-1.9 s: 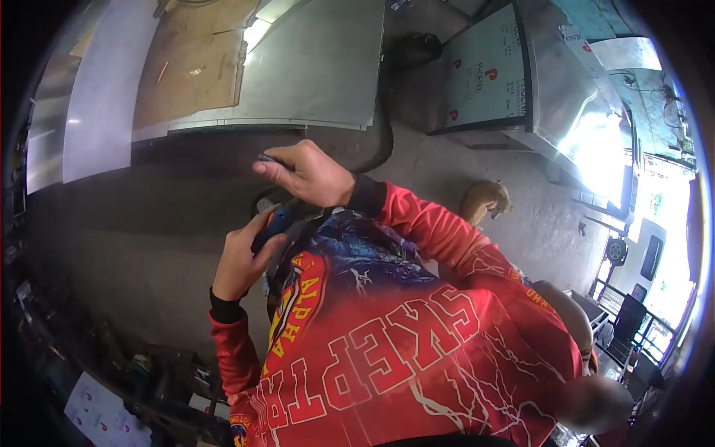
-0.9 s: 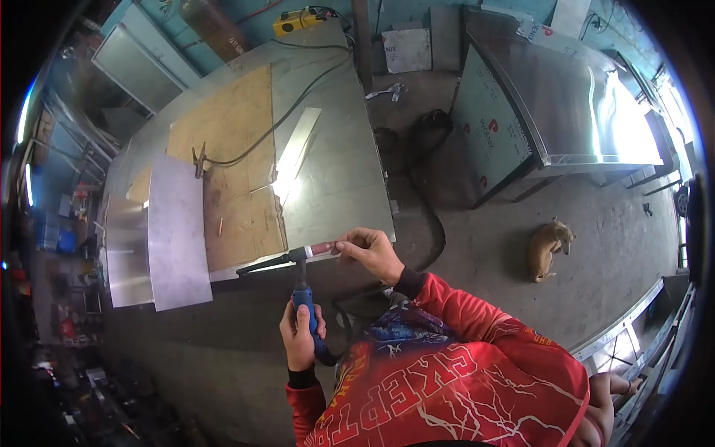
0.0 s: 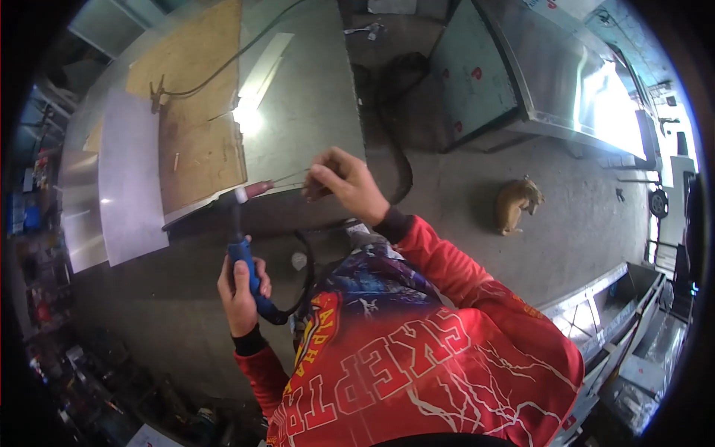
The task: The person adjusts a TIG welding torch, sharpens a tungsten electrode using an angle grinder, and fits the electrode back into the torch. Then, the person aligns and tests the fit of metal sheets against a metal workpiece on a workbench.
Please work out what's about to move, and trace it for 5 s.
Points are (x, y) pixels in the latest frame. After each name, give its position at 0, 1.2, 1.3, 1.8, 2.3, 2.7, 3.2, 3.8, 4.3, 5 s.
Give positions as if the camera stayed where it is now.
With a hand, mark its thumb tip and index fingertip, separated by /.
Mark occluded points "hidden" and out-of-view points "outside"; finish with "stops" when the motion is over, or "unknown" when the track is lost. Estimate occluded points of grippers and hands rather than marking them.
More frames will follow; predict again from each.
blue-handled TIG torch with cable: (239, 249) hidden hidden (53, 346) (204, 357) (306, 330) (442, 212) outside (85, 103) (210, 119)

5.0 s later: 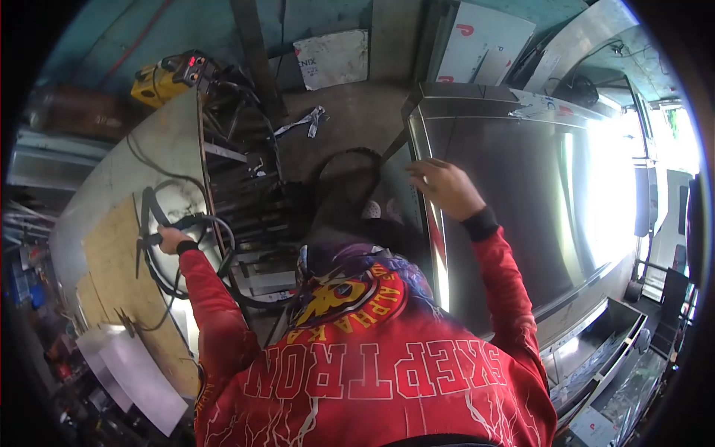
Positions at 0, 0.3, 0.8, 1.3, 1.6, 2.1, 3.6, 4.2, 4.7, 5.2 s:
blue-handled TIG torch with cable: (160, 237) (161, 231) (165, 248) (167, 254) (164, 248) (166, 243) (167, 240) (169, 227) (191, 163) (175, 158)
left hand: (158, 224)/(166, 232) (164, 217)/(167, 232) (173, 236)/(174, 251) (175, 244)/(178, 247) (174, 236)/(175, 245) (174, 231)/(178, 243) (175, 226)/(177, 243) (174, 212)/(177, 231) (203, 150)/(190, 168) (189, 153)/(180, 157)
right hand: (413, 181)/(410, 170) (360, 158)/(363, 154) (420, 156)/(427, 154) (404, 135)/(424, 138) (412, 145)/(417, 138) (436, 158)/(441, 154) (440, 163)/(445, 164) (433, 151)/(437, 150) (364, 145)/(365, 147) (371, 202)/(368, 201)

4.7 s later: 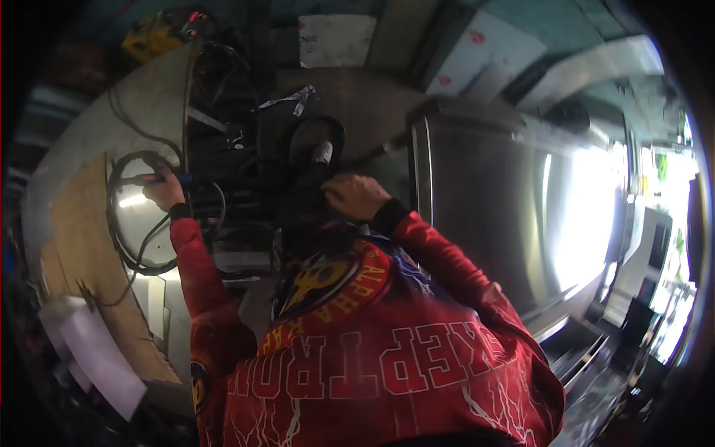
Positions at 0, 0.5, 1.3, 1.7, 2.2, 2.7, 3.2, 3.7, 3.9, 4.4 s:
blue-handled TIG torch with cable: (150, 179) (131, 187) (198, 415) (185, 404) (152, 429) (129, 439) (97, 370) (74, 347) (57, 335) (45, 315)
left hand: (162, 164)/(150, 182) (146, 181)/(138, 181) (210, 422)/(207, 419) (182, 402)/(182, 400) (156, 438)/(149, 427) (128, 443)/(126, 437) (100, 373)/(99, 368) (77, 354)/(75, 347) (58, 345)/(56, 338) (46, 325)/(44, 318)
right hand: (336, 194)/(336, 191) (336, 228)/(332, 224) (237, 352)/(234, 347) (198, 365)/(196, 364) (138, 394)/(133, 391) (138, 386)/(135, 384) (87, 374)/(87, 372) (60, 340)/(67, 341) (48, 318)/(47, 311) (40, 303)/(38, 301)

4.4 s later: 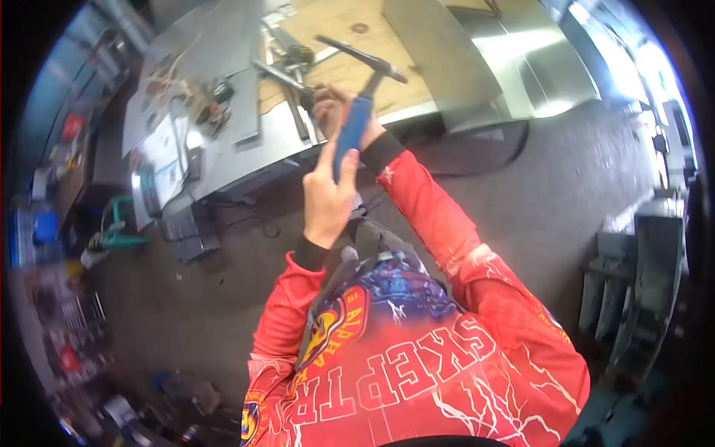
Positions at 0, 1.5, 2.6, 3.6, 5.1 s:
blue-handled TIG torch with cable: (357, 117) (281, 58) (317, 76) stops
thin tungsten electrode: hidden (331, 34) hidden (133, 136) (134, 148)
teal angle grinder with red disc: (147, 188) (147, 188) (147, 188) (141, 175) (139, 175)
left hand: (352, 149)/(341, 133) (265, 66)/(272, 77) (274, 90)/(269, 83) (148, 173)/(140, 183) (149, 172)/(137, 182)
right hand: (340, 83)/(321, 83) (335, 34)/(336, 35) (381, 52)/(378, 54) (139, 135)/(138, 134) (134, 141)/(135, 143)

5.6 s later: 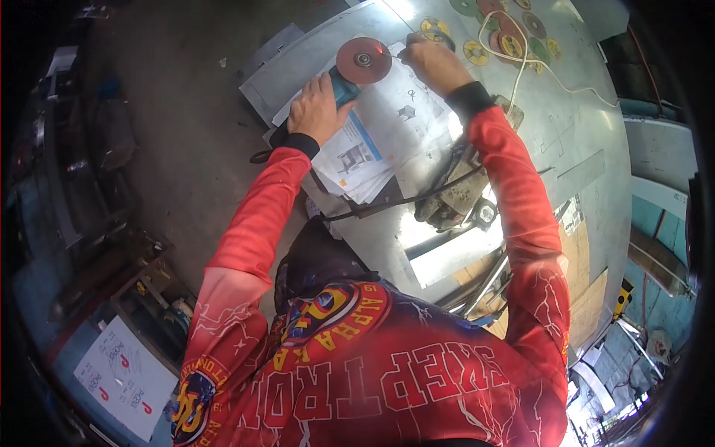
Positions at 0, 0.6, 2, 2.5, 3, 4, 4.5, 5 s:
blue-handled TIG torch with cable: (481, 324) (481, 324) (481, 324) (481, 324) (488, 316) (459, 445) outside outside
thin tungsten electrode: (395, 57) (401, 69) (385, 415) (398, 421) (408, 426) outside outside outside
teal angle grinder with red disc: (342, 87) (332, 87) (344, 206) (344, 206) hidden hidden hidden hidden
left hand: (353, 102)/(325, 75) (353, 101)/(328, 82) (414, 310)/(421, 303) (431, 341)/(438, 335) (485, 318)/(497, 300) (452, 446)/(474, 438) outside outside/(455, 443)
right hand: (410, 57)/(406, 58) (406, 74)/(408, 69) (375, 419)/(384, 412) (367, 429)/(378, 417) (407, 430)/(410, 425) outside outside outside

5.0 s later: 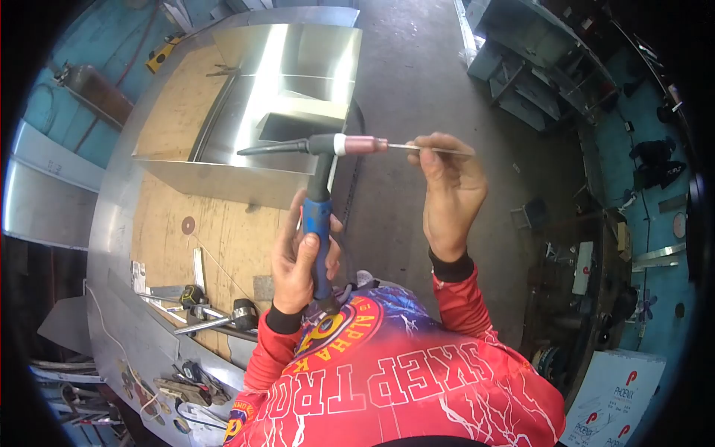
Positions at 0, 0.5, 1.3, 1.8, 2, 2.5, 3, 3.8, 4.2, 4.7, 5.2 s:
blue-handled TIG torch with cable: (316, 217) (305, 230) (303, 252) (304, 267) (302, 268) (309, 269) (309, 271) (279, 266) (219, 276) (213, 278) (233, 399)
thin tungsten electrode: (428, 149) (399, 164) (383, 193) (388, 218) (386, 223) (384, 218) (378, 221) hidden hidden hidden hidden
left hand: (312, 235)/(300, 192) (301, 248)/(308, 218) (300, 264)/(314, 251) (305, 280)/(314, 265) (303, 283)/(314, 268) (310, 281)/(320, 266) (310, 283)/(320, 268) (280, 278)/(287, 261) (221, 284)/(221, 271) (212, 278)/(209, 278) outside
right hand: (431, 153)/(439, 136) (396, 165)/(402, 155) (396, 196)/(397, 193) (405, 226)/(400, 218) (405, 226)/(400, 223) (398, 226)/(394, 215) (381, 225)/(377, 217) outside outside outside (473, 415)/(502, 392)

